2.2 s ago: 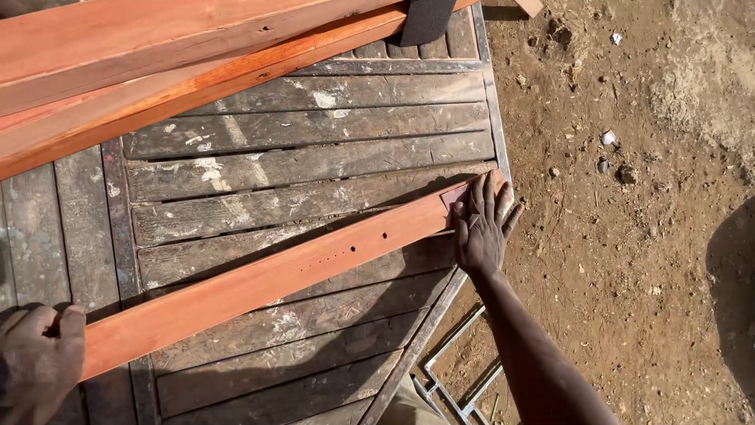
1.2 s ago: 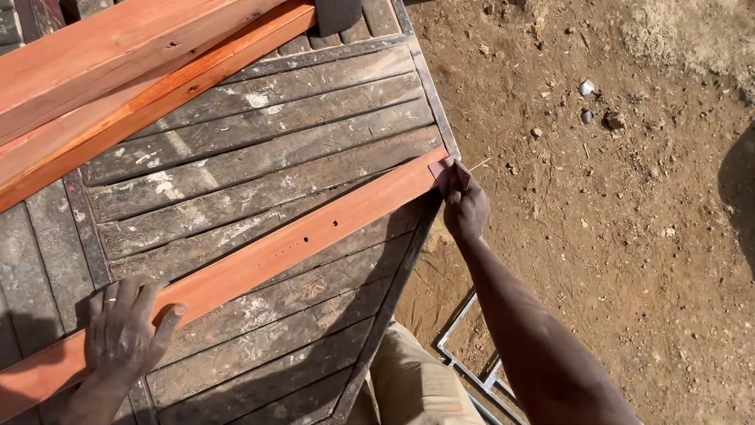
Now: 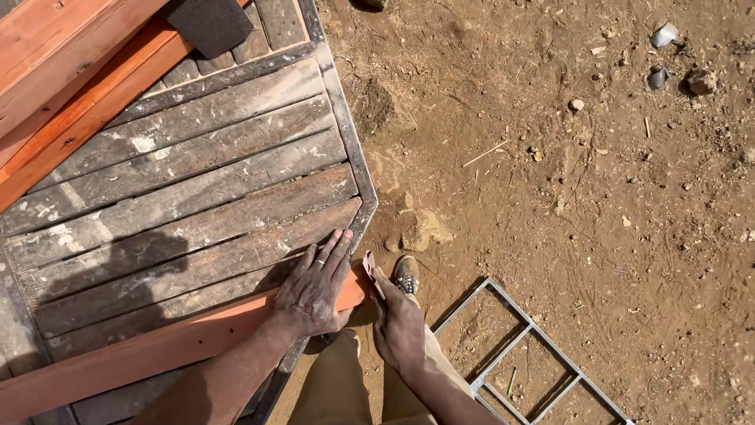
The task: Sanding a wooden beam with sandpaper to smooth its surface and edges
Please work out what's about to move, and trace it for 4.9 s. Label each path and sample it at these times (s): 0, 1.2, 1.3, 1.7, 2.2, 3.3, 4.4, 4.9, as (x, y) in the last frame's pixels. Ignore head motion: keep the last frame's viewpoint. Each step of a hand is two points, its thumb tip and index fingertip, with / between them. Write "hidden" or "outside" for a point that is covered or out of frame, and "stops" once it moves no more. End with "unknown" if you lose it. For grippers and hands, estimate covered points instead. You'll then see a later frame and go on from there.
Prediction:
slim salmon-colored wooden beam: (177, 345) (189, 339) (197, 339) (192, 341) (196, 340) (182, 343) (89, 377) (66, 367)
folded brown sandpaper sheet: (372, 272) (373, 277) (403, 314) (381, 287) (376, 279) (401, 318) outside outside
left hand: (349, 309)/(353, 244) (357, 310)/(345, 263) (358, 305)/(351, 243) (348, 311)/(351, 252) (359, 310)/(355, 247) (360, 306)/(343, 262) (200, 359)/(197, 303) (187, 319)/(188, 302)
right hand: (381, 301)/(379, 279) (409, 285)/(383, 278) (418, 310)/(396, 311) (392, 292)/(375, 276) (381, 280)/(367, 263) (409, 328)/(405, 309) outside outside/(351, 421)

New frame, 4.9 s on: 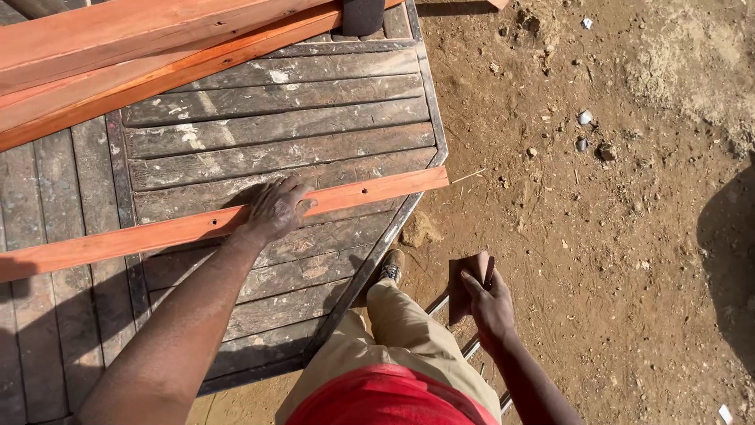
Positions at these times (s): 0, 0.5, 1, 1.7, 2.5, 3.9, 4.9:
slim salmon-colored wooden beam: (206, 226) (190, 234) (192, 234) (208, 234) (192, 229) (175, 234) (175, 235)
folded brown sandpaper sheet: (467, 283) (449, 186) (376, 156) (358, 171) (282, 181) (197, 202) (221, 213)
left hand: (318, 202)/(311, 194) (164, 188)/(152, 189) (130, 184)/(126, 222) (116, 193)/(106, 204) (124, 181)/(125, 212) (112, 183)/(120, 207) (110, 186)/(118, 207)
right hand: (458, 267)/(465, 264) (439, 173)/(447, 173) (372, 176)/(380, 164) (354, 188)/(356, 180) (282, 196)/(269, 189) (188, 219)/(198, 216) (208, 214)/(211, 197)

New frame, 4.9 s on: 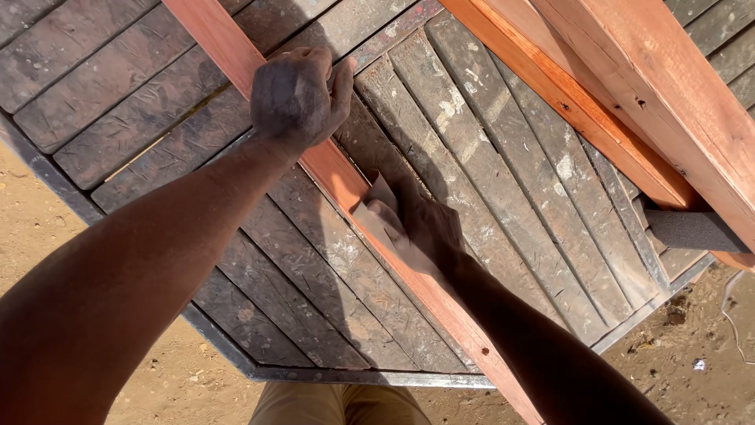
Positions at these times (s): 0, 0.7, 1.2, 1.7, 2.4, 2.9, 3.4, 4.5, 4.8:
slim salmon-colored wooden beam: (324, 165) (337, 175) (314, 157) hidden hidden (344, 183) (344, 178) (198, 14) outside
folded brown sandpaper sheet: (381, 209) (436, 282) (347, 195) (523, 394) (464, 318) (537, 391) (541, 410) (265, 92) (213, 42)
right hand: (376, 206)/(390, 175) (420, 284)/(431, 236) (342, 224)/(366, 188) (502, 399)/(517, 348) (447, 339)/(484, 278) (493, 417)/(523, 366) (509, 414)/(541, 358) (239, 107)/(257, 23) (193, 72)/outside

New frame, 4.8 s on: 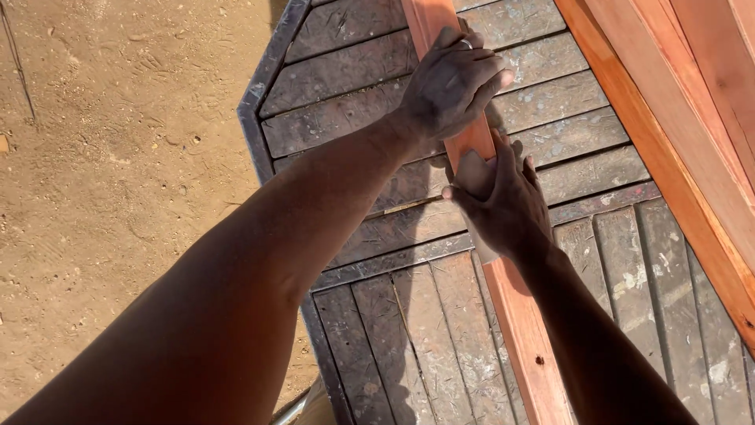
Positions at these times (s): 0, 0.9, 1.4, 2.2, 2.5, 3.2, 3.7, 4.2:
slim salmon-colored wooden beam: (472, 148) hidden hidden (456, 114) (464, 174) outside outside outside
folded brown sandpaper sheet: (475, 183) (490, 284) (481, 246) (464, 174) (441, 119) (427, 44) outside outside
right hand: (449, 200)/(491, 139) (461, 275)/(484, 300) (363, 263)/(391, 289) (440, 176)/(483, 109) (396, 80)/(446, 26) (402, 49)/outside outside outside

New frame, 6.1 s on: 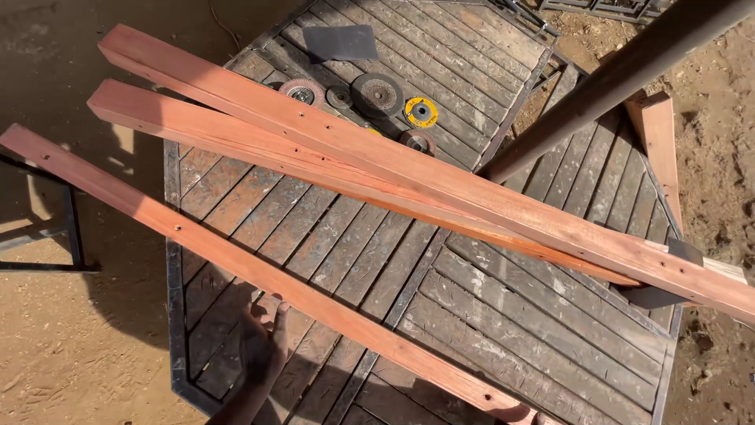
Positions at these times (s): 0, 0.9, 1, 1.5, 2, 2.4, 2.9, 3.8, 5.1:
slim salmon-colored wooden beam: (271, 281) (350, 222) (363, 227) (352, 224) (352, 223) (349, 241) (350, 249) (631, 317) (631, 317)
folded brown sandpaper sheet: hidden (482, 328) (471, 326) (481, 343) (484, 318) (474, 345) (479, 333) (524, 271) (487, 321)
thick salmon-colored wooden beam: (401, 168) (401, 168) (401, 168) (401, 168) (401, 168) (401, 168) (401, 168) (399, 166) (411, 240)
left hand: (283, 307)/(253, 303) (311, 206)/(307, 241) (308, 201)/(308, 229) (302, 209)/(293, 217) (329, 215)/(328, 193) (324, 244)/(323, 213) (300, 237)/(313, 221) (327, 159)/(335, 110) (299, 207)/(296, 170)

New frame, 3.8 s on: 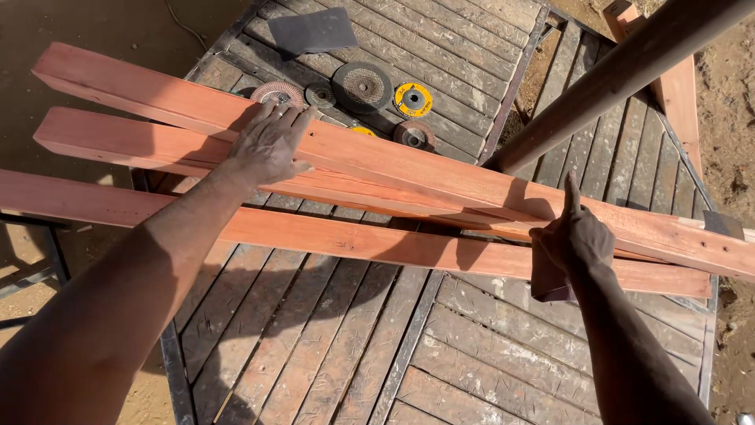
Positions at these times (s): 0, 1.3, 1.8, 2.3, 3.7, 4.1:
folded brown sandpaper sheet: (551, 272) (514, 325) (487, 328) (572, 266) (506, 320) (505, 318)
thick salmon-colored wooden beam: (395, 169) (419, 249) (429, 250) outside stops
salmon-colored beam with pale streaked end: (348, 189) (348, 189) (469, 193) (520, 219) (437, 242) (481, 249)
glossy orange wooden beam: (413, 216) (413, 216) (413, 216) (413, 216) (430, 206) (462, 202)
left hand: (312, 171)/(313, 113) (287, 234)/(277, 191) (399, 220)/(400, 174) (388, 253)/(386, 198) (401, 209)/(409, 180) (405, 209)/(420, 172)
right hand: (533, 233)/(569, 179) (493, 277)/(516, 263) (466, 277)/(487, 273) (607, 234)/(564, 239) (522, 259)/(510, 291) (526, 261)/(512, 294)

